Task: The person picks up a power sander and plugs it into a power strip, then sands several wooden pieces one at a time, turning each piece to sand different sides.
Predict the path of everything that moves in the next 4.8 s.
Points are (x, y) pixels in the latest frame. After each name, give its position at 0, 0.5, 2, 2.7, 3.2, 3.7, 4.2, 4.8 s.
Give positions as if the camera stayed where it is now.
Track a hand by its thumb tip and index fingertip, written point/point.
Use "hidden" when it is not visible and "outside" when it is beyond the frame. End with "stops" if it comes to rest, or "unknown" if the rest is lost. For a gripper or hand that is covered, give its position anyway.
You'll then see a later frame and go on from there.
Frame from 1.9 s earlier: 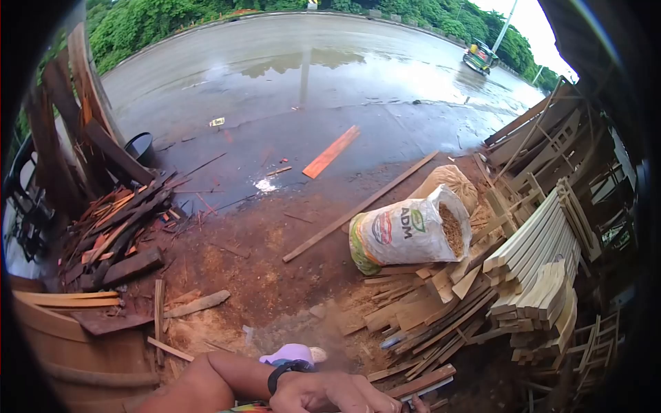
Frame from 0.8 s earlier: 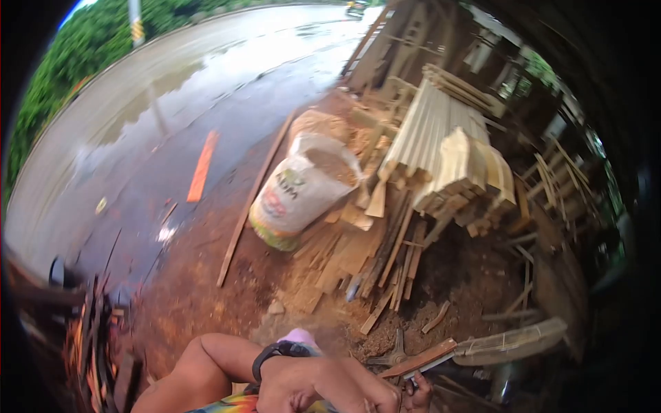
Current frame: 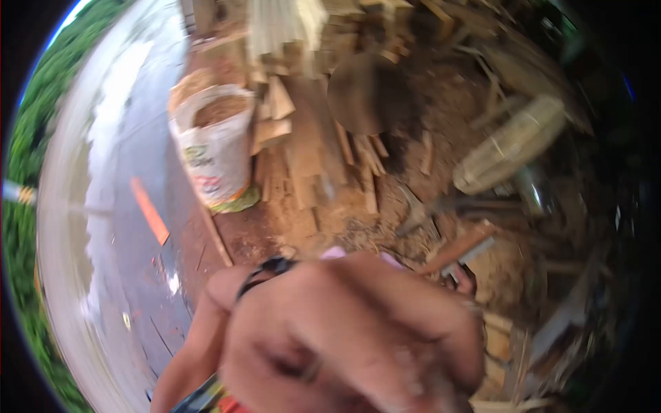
white power strip on a wooden base: (461, 251) (464, 210) (529, 232) hidden hidden (621, 162) hidden (567, 55)
left hand: outside (454, 247)/(452, 226) (520, 257)/(519, 237) unknown
right hand: (455, 261)/(448, 257) (467, 227)/(458, 220) (529, 264)/(522, 258) (546, 301)/(542, 299) (559, 282)/(557, 280) (569, 222)/(567, 217) (575, 163)/(571, 157) (538, 123)/(535, 120)

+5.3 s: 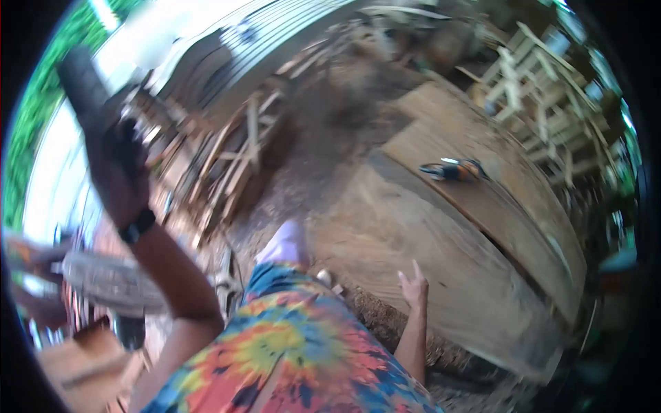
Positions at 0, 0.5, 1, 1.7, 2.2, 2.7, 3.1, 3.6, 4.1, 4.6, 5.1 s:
white power strip on a wooden base: (91, 98) (217, 47) (250, 44) (256, 2) outside (270, 25) (272, 33) (272, 40) (278, 35) (262, 34) (257, 21)
orange and black disc sander: (456, 170) (456, 170) (456, 170) (463, 173) (467, 109) (463, 53) outside (305, 1) (300, 7) (299, 4) (296, 10)
left hand: (87, 124)/(118, 112) (205, 52)/(224, 62) (239, 38)/(251, 45) (256, 1)/(270, 7) outside (264, 16)/(271, 19) (263, 23)/(260, 31) (260, 24)/(257, 30) (286, 23)/(275, 23) (263, 21)/(260, 25) (257, 16)/(255, 20)
right hand: (399, 272)/(413, 258) (385, 268)/(406, 255) (399, 263)/(418, 260) (449, 176)/(455, 188) (447, 138)/(462, 142) (443, 62)/(452, 69) (380, 4)/(383, 4) (313, 7)/(312, 6) (308, 11)/(306, 10) (303, 7)/(301, 10) (298, 13)/(300, 17)

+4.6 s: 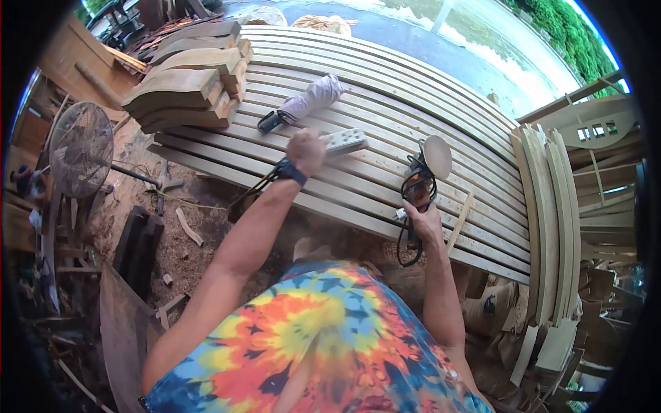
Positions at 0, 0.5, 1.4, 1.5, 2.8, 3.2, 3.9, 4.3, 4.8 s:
white power strip on a wooden base: (341, 142) (392, 119) (379, 129) (370, 129) stops
orange and black disc sander: (420, 189) (422, 185) (417, 194) (417, 194) (419, 193) (411, 206) (332, 265) (317, 289) (325, 282)
left hand: (327, 135)/(320, 133) (372, 115)/(369, 116) (377, 141)/(372, 135) (396, 167)/(389, 156) (433, 181)/(409, 158) (416, 183)/(417, 173) (313, 263)/(308, 271) (210, 270)/(208, 273) (313, 358)/(323, 336)
right hand: (405, 201)/(412, 197) (408, 191)/(417, 195) (443, 189)/(442, 192) (453, 184)/(451, 183) (569, 133)/(565, 127) (458, 243)/(459, 235) (335, 294)/(335, 284) (330, 326)/(340, 302) (333, 328)/(344, 296)

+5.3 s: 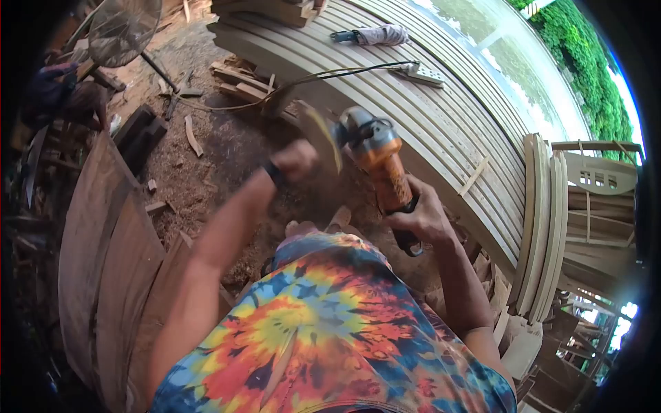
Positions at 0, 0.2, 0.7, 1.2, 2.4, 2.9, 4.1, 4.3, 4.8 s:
orange and black disc sander: (384, 170) (420, 140) (442, 179) (449, 165) (553, 318) (514, 330) (512, 281) (514, 279) (519, 277)
left hand: (328, 145)/(342, 138) (354, 190)/(365, 200) (346, 122)/(344, 124) (402, 194)/(395, 192) (155, 110)/(153, 113) outside (420, 65)/(415, 61) (425, 57)/(418, 61) (428, 61)/(421, 65)
right hand: (387, 219)/(389, 186) (416, 186)/(428, 159) (443, 224)/(429, 195) (449, 184)/(423, 164) (553, 316)/(549, 310) (507, 313)/(500, 309) (510, 279)/(506, 271) (514, 276)/(511, 268) (518, 274)/(514, 265)

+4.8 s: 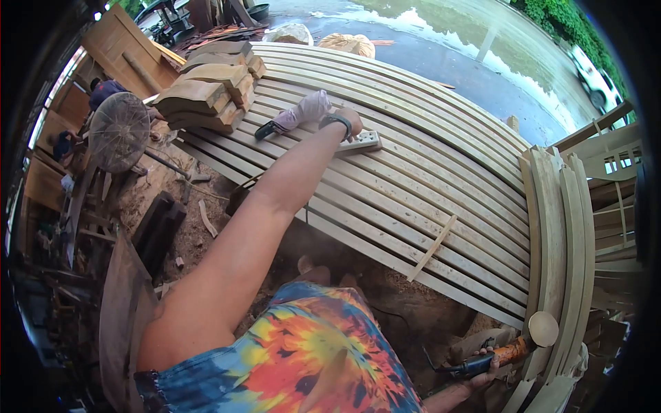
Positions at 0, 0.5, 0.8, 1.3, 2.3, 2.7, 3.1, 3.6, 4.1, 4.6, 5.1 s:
white power strip on a wooden base: (359, 141) (366, 143) (367, 144) (350, 155) (304, 163) (304, 163) (304, 163) (303, 162) (268, 199) (218, 252) (235, 258)
orange and black disc sander: (506, 352) (504, 350) (500, 336) (494, 273) (466, 237) (467, 239) (469, 240) (470, 238) (469, 240) (470, 243) (416, 252)
left hand: (352, 123)/(349, 130) (366, 124)/(364, 123) (364, 125)/(361, 126) (339, 146)/(337, 145) (289, 152)/(286, 151) (284, 148)/(279, 148) (283, 150)/(277, 149) (284, 152)/(279, 153) (240, 195)/(241, 192) (196, 248)/(198, 244) (222, 248)/(226, 248)
right hand: (496, 356)/(497, 342) (495, 354)/(495, 340) (490, 342)/(489, 325) (484, 285)/(480, 265) (455, 240)/(451, 240) (458, 241)/(453, 240) (458, 241)/(454, 240) (458, 240)/(453, 239) (461, 243)/(453, 240) (461, 252)/(455, 237) (410, 275)/(409, 249)

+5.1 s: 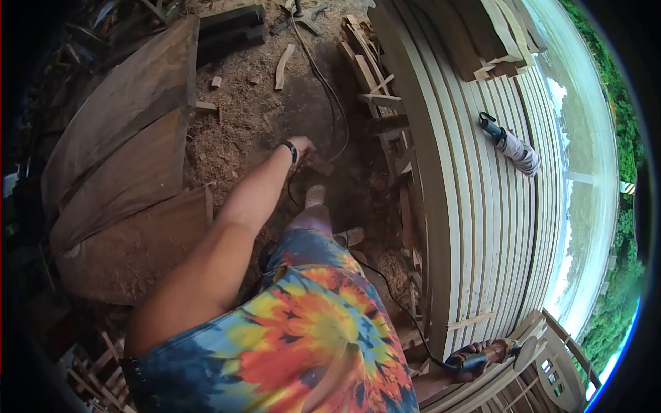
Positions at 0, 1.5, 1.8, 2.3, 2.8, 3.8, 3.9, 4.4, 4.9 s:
white power strip on a wooden base: (318, 165) (389, 190) (384, 205) (384, 205) (384, 205) hidden hidden hidden hidden
orange and black disc sander: (494, 353) (470, 385) (465, 388) (465, 385) (465, 380) (493, 306) (492, 305) (490, 322) (486, 343)
left hand: (316, 145)/(319, 148) (388, 187)/(387, 185) (378, 188)/(375, 186) (374, 187)/(373, 186) (384, 210)/(380, 206) (460, 307)/(461, 300) (455, 305)/(457, 298) (453, 331)/(462, 320) (396, 228)/(395, 217)
right hand: (483, 363)/(488, 342) (464, 395)/(470, 374) (460, 396)/(466, 376) (457, 393)/(466, 372) (455, 389)/(464, 368) (494, 293)/(488, 289) (492, 293)/(486, 289) (489, 310)/(483, 306) (486, 339)/(481, 338)

